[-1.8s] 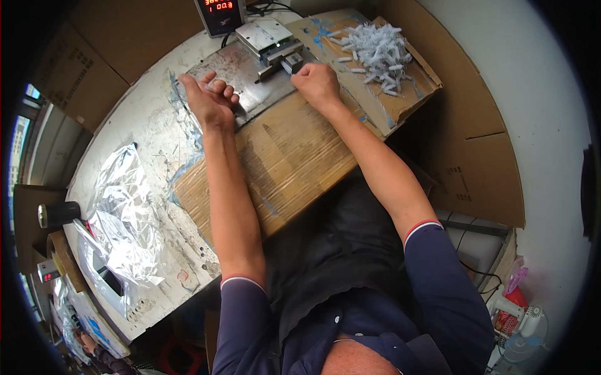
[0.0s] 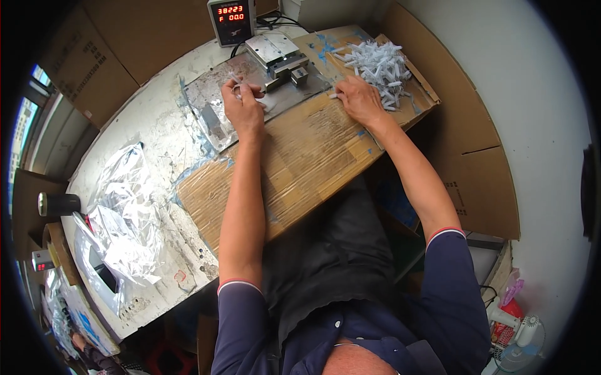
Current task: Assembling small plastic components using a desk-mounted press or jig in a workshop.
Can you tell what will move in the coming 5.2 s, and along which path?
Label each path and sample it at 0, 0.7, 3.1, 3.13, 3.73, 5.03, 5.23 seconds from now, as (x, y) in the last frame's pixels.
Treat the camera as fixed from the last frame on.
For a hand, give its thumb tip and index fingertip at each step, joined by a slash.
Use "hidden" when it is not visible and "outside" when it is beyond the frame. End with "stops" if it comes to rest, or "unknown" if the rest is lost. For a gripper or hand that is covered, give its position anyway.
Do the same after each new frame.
handful of small translucent plastic tubes: (237, 92) (222, 101) hidden hidden hidden (240, 74) (203, 94)
small translucent plastic tube: (238, 81) (220, 89) hidden hidden hidden hidden hidden
small translucent plastic tube: (334, 96) (311, 91) hidden hidden hidden hidden hidden
small translucent plastic tube: hidden hidden (333, 90) (333, 90) (331, 89) (334, 96) (290, 103)
left hand: (244, 84)/(242, 80) (230, 85)/(230, 83) (278, 74)/(272, 74) (278, 72)/(271, 73) (266, 72)/(268, 69) (240, 64)/(254, 65) (204, 87)/(214, 87)
right hand: (340, 94)/(339, 89) (323, 94)/(326, 95) (343, 94)/(342, 92) (342, 95)/(341, 92) (339, 95)/(339, 92) (340, 103)/(339, 101) (299, 108)/(301, 107)

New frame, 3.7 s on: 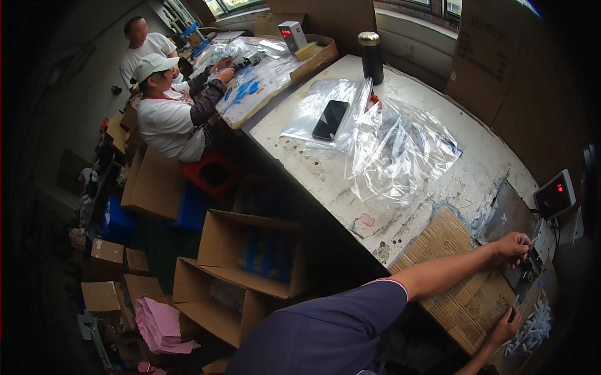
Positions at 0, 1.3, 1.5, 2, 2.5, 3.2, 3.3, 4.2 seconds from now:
handful of small translucent plastic tubes: hidden (525, 230) (507, 203) (509, 210) (519, 240) (522, 251) (523, 251) (520, 220)
small translucent plastic tube: (516, 301) (514, 308) (508, 277) (521, 272) (522, 268) hidden hidden (527, 247)
small translucent plastic tube: hidden hidden hidden hidden hidden (501, 340) (504, 338) (502, 309)
left hand: (526, 248)/(528, 248) (532, 228)/(532, 238) (513, 202)/(512, 209) (517, 212)/(515, 218) (523, 249)/(519, 239) (518, 258)/(523, 246) (518, 258)/(523, 246) (526, 234)/(523, 235)
right hand: (512, 310)/(514, 309) (510, 314)/(510, 313) (505, 286)/(506, 287) (517, 278)/(515, 281) (520, 272)/(516, 278) (506, 342)/(504, 346) (504, 340)/(503, 345) (505, 313)/(508, 312)

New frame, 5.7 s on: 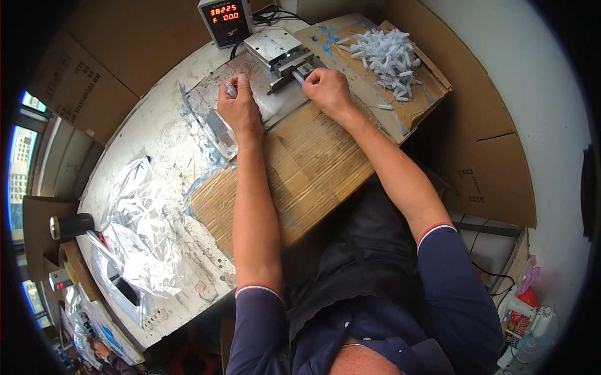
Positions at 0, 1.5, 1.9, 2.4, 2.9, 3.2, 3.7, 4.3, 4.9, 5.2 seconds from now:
handful of small translucent plastic tubes: (230, 90) hidden (236, 85) (229, 82) (232, 83) (234, 83) (279, 81) (275, 77) (265, 73) (260, 71)
small translucent plastic tube: (299, 77) (279, 78) (249, 65) hidden hidden hidden hidden hidden hidden hidden
small translucent plastic tube: (384, 107) (373, 105) (360, 101) (354, 100) (303, 81) (300, 76) (302, 76) hidden hidden hidden
left hand: (243, 75)/(244, 78) (281, 82)/(274, 76) (247, 76)/(249, 73) (238, 75)/(245, 71) (239, 74)/(247, 74) (245, 74)/(252, 77) (292, 82)/(273, 82) (284, 83)/(269, 79) (278, 83)/(274, 74) (267, 70)/(257, 73)
right hand: (307, 83)/(308, 86) (368, 107)/(370, 103) (364, 105)/(366, 99) (365, 105)/(367, 104) (313, 88)/(315, 91) (308, 84)/(309, 86) (314, 82)/(315, 85) (395, 94)/(398, 93) (407, 88)/(407, 80) (404, 86)/(405, 80)

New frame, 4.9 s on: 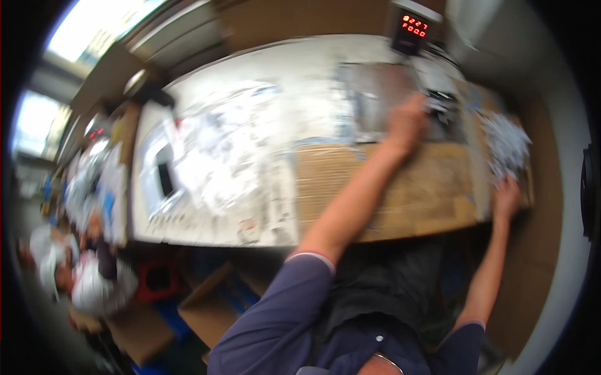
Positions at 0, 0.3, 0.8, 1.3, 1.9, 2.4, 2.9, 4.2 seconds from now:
handful of small translucent plastic tubes: (416, 96) (413, 92) (404, 83) (391, 83) (392, 85) stops
small translucent plastic tube: (496, 179) (496, 176) (472, 165) (461, 163) (459, 162) (462, 163) (461, 162) hidden
left hand: (420, 111)/(422, 102) (419, 95)/(409, 92) (411, 88)/(402, 88) (392, 83)/(386, 78) (392, 83)/(389, 79) (395, 84)/(394, 81) stops
right hand: (501, 181)/(504, 175) (498, 178)/(502, 173) (476, 166)/(477, 159) (461, 167)/(466, 159) (464, 173)/(467, 174) stops

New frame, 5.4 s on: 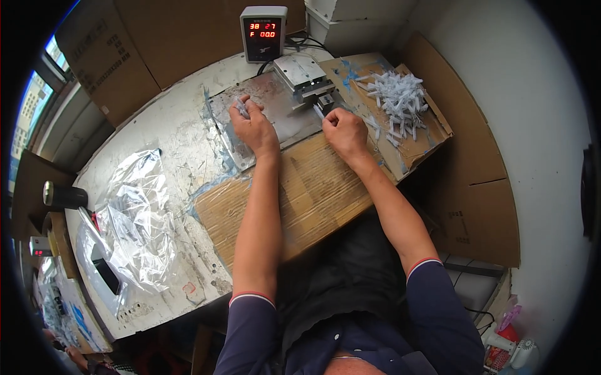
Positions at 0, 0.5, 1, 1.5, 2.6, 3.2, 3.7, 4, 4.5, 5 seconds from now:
handful of small translucent plastic tubes: (241, 108) (243, 106) (253, 101) (295, 100) (265, 100) (253, 99) (250, 97) (269, 100) (285, 102) (301, 104)
small translucent plastic tube: hidden hidden hidden (351, 138) (348, 145) (327, 127) (318, 106) (317, 105) (309, 100) (301, 94)
left hand: (248, 100)/(248, 99) (250, 99)/(250, 96) (260, 96)/(259, 95) (305, 109)/(289, 98) (278, 94)/(276, 97) (264, 94)/(265, 88) (261, 93)/(262, 88) (280, 95)/(275, 96) (303, 109)/(292, 99) (299, 109)/(297, 102)
right hand: (327, 119)/(330, 121) (325, 113)/(325, 116) (324, 111)/(326, 114) (360, 131)/(363, 131) (351, 153)/(357, 150) (336, 136)/(339, 138) (323, 112)/(325, 115) (322, 112)/(324, 115) (362, 122)/(365, 123) (370, 140)/(379, 142)

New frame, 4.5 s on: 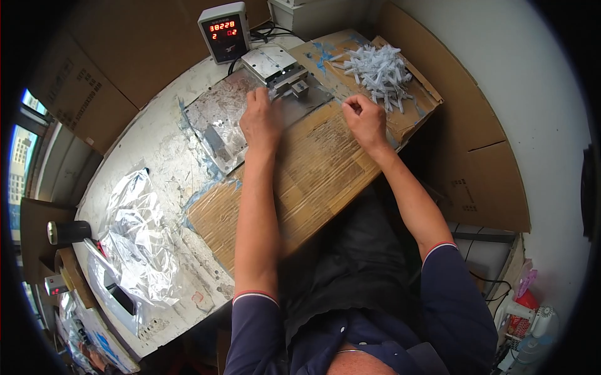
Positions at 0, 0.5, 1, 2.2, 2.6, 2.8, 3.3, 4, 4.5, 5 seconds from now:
handful of small translucent plastic tubes: (259, 98) (276, 97) (251, 98) (224, 106) (225, 101) (255, 96) (271, 97) (258, 96) (277, 102) (235, 98)
small translucent plastic tube: (285, 91) (275, 87) (265, 83) (247, 105) hidden hidden hidden hidden hidden hidden
small translucent plastic tube: hidden (359, 113) (353, 116) (295, 96) (293, 95) (291, 92) (286, 87) (278, 80) hidden hidden
small translucent plastic tube: hidden hidden hidden hidden hidden hidden (336, 103) (328, 109) (289, 81) (295, 95)
left hand: (279, 101)/(266, 94) (276, 102)/(271, 96) (260, 91)/(261, 89) (242, 93)/(231, 97) (245, 97)/(237, 91) (266, 93)/(255, 94) (279, 101)/(267, 93) (267, 94)/(261, 94) (289, 101)/(289, 99) (246, 92)/(246, 89)
right hand: (343, 104)/(346, 104) (355, 121)/(365, 121) (362, 125)/(367, 127) (298, 103)/(306, 99) (297, 100)/(304, 97) (298, 97)/(305, 96) (336, 109)/(344, 109) (335, 115)/(340, 116) (297, 88)/(300, 92) (300, 100)/(305, 100)

